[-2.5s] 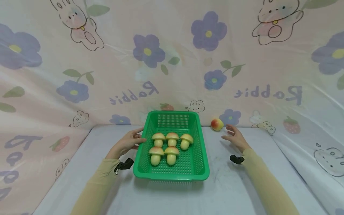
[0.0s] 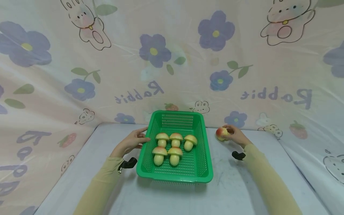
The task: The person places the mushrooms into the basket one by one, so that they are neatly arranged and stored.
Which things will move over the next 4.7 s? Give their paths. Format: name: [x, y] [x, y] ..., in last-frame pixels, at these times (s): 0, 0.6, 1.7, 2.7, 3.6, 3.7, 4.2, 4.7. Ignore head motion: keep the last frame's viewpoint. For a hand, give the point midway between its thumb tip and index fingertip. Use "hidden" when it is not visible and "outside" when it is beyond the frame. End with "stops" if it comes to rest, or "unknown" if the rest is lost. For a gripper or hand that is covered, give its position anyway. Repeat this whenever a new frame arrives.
yellow toy mushroom with reddish cap: [222, 134] [224, 140] [226, 145] [232, 146] [231, 140] [230, 141] [225, 138] [207, 141]
right hand: [224, 132] [225, 137] [226, 141] [234, 142] [233, 137] [232, 137] [227, 135] [207, 138]

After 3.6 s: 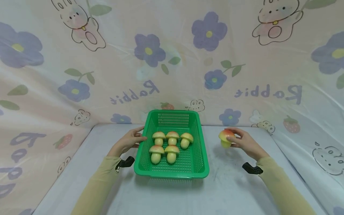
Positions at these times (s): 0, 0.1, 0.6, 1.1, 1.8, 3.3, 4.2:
yellow toy mushroom with reddish cap: [226, 137] [225, 138] [220, 135] [203, 139] [187, 147] [187, 153] [188, 154]
right hand: [228, 134] [227, 134] [222, 132] [203, 136] [185, 144] [187, 150] [186, 146]

